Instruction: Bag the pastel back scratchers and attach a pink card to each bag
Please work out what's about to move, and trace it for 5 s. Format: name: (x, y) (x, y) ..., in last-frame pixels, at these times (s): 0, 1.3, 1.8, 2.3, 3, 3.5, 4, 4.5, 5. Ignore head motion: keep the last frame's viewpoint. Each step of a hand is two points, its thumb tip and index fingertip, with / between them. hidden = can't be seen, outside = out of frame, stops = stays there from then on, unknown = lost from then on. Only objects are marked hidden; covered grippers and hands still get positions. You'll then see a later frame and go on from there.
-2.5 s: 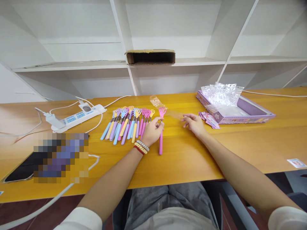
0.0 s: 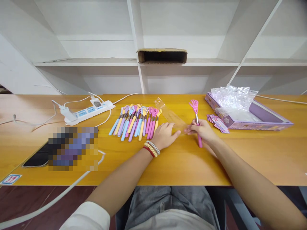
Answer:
pink back scratcher: (197, 123) (191, 134) (190, 131) (189, 128) (186, 130) (179, 127) (173, 123) (168, 121) (169, 119)
clear plastic bag: (172, 116) (165, 113) (168, 112) (167, 112) (167, 115) (161, 111) (154, 109) (155, 112) (159, 114)
left hand: (180, 132)/(176, 125) (171, 120)/(171, 117) (171, 120)/(171, 117) (174, 121)/(164, 117) (172, 118)/(173, 119) (168, 114)/(167, 117) (161, 111)/(160, 114) (165, 114)/(161, 115) (171, 119)/(168, 119)
right hand: (188, 128)/(195, 126) (183, 131)/(191, 139) (184, 127)/(190, 136) (183, 126)/(190, 133) (182, 131)/(190, 136) (181, 139)/(184, 137) (186, 139)/(179, 128) (184, 140)/(177, 128) (183, 137)/(182, 127)

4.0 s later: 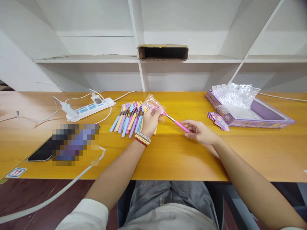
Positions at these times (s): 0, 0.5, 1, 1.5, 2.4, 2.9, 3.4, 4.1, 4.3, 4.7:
pink back scratcher: (173, 119) (168, 118) (169, 116) (177, 123) (179, 126) (179, 125) (179, 124) (180, 119) stops
clear plastic bag: (154, 106) (155, 109) (159, 110) (173, 122) (176, 124) (178, 123) (178, 122) (180, 119) stops
left hand: (161, 108)/(161, 111) (165, 111)/(161, 112) (172, 116)/(169, 116) (180, 126)/(180, 127) (184, 132)/(181, 137) (183, 132)/(182, 136) (184, 132)/(182, 137) (176, 125)/(178, 132) (174, 130)/(177, 119) (181, 131)/(183, 130)
right hand: (186, 135)/(179, 125) (183, 136)/(177, 125) (183, 134)/(182, 124) (182, 146)/(180, 117) (181, 139)/(176, 123) (178, 136)/(175, 125) (179, 136)/(176, 125) (183, 132)/(180, 128) (183, 130)/(181, 127) (182, 130)/(180, 127)

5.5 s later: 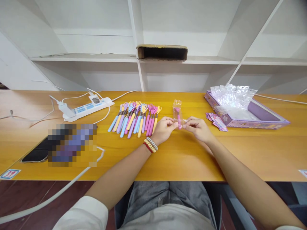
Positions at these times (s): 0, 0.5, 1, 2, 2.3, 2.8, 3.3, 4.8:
pink back scratcher: (179, 119) (177, 123) (177, 127) (179, 150) (177, 157) stops
clear plastic bag: (178, 116) (176, 120) (177, 124) (179, 149) (177, 156) stops
left hand: (177, 123)/(175, 129) (176, 131)/(170, 138) (177, 143)/(173, 134) (179, 134)/(177, 118) (175, 125)/(170, 120) (173, 122)/(168, 118) (170, 122)/(168, 118) (175, 114)/(173, 112)
right hand: (183, 126)/(183, 129) (180, 136)/(184, 136) (178, 143)/(176, 133) (178, 149)/(175, 136) (185, 124)/(183, 125) (206, 115)/(209, 115) (209, 117)/(209, 116) (180, 119)/(180, 120)

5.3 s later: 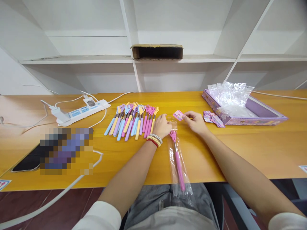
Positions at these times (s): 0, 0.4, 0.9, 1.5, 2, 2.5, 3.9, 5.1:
small pink card: (178, 115) (178, 116) (177, 117) (177, 119) (177, 120) (177, 121) (175, 126) (177, 123)
left hand: (168, 123)/(168, 115) (172, 119)/(171, 114) (172, 119)/(172, 116) (174, 117)/(173, 116) (176, 119)/(174, 118) (175, 121)/(174, 117) (172, 123)/(174, 119) (175, 126)/(176, 123)
right hand: (183, 116)/(183, 118) (182, 117)/(183, 117) (182, 117)/(182, 117) (181, 119)/(181, 118) (180, 119)/(181, 115) (180, 119)/(181, 115) (180, 126)/(181, 127) (179, 125)/(177, 124)

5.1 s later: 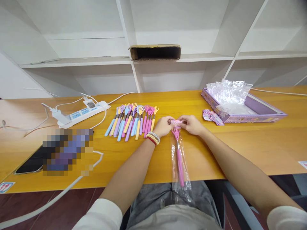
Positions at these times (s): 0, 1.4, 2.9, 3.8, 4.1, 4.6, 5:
pink back scratcher: (179, 155) (184, 129) (178, 122) (179, 114) (180, 110) (178, 100) (181, 97)
clear plastic bag: (179, 155) (184, 128) (178, 121) (178, 112) (181, 109) (180, 100) (182, 97)
small pink card: (176, 123) (192, 112) (182, 107) (179, 100) (189, 99) (195, 99) (198, 97)
left hand: (175, 126)/(176, 122) (169, 150)/(175, 141) (176, 137)/(172, 129) (173, 122)/(167, 121) (172, 124)/(168, 123) (175, 130)/(172, 128) (176, 129)/(173, 128)
right hand: (179, 125)/(177, 123) (196, 112)/(196, 113) (192, 111)/(200, 104) (179, 126)/(173, 124) (175, 120)/(172, 116) (163, 103)/(167, 102) (169, 103)/(172, 96)

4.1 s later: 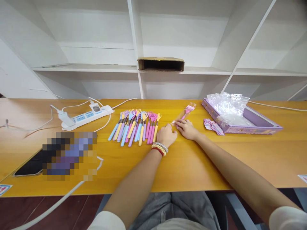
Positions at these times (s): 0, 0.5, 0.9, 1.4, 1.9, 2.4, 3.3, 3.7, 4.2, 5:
pink back scratcher: (183, 118) (180, 108) (183, 106) stops
clear plastic bag: (183, 118) (182, 108) (184, 105) stops
small pink card: (190, 108) (196, 108) (199, 106) stops
left hand: (174, 131)/(171, 130) (178, 137)/(175, 135) (179, 137)/(176, 135) (179, 137)/(176, 136) (179, 137)/(176, 136) (181, 143)/(176, 140) (144, 123)/(142, 123) (145, 123)/(141, 123) (145, 122)/(141, 123) (146, 120)/(142, 122)
right hand: (177, 127)/(174, 123) (166, 110)/(169, 110) (171, 111)/(174, 104) (183, 126)/(182, 125) (202, 124)/(202, 121) (189, 128)/(190, 126) (189, 129)/(189, 127) (189, 127)/(189, 127) (237, 118)/(216, 117) (189, 123)/(188, 122)

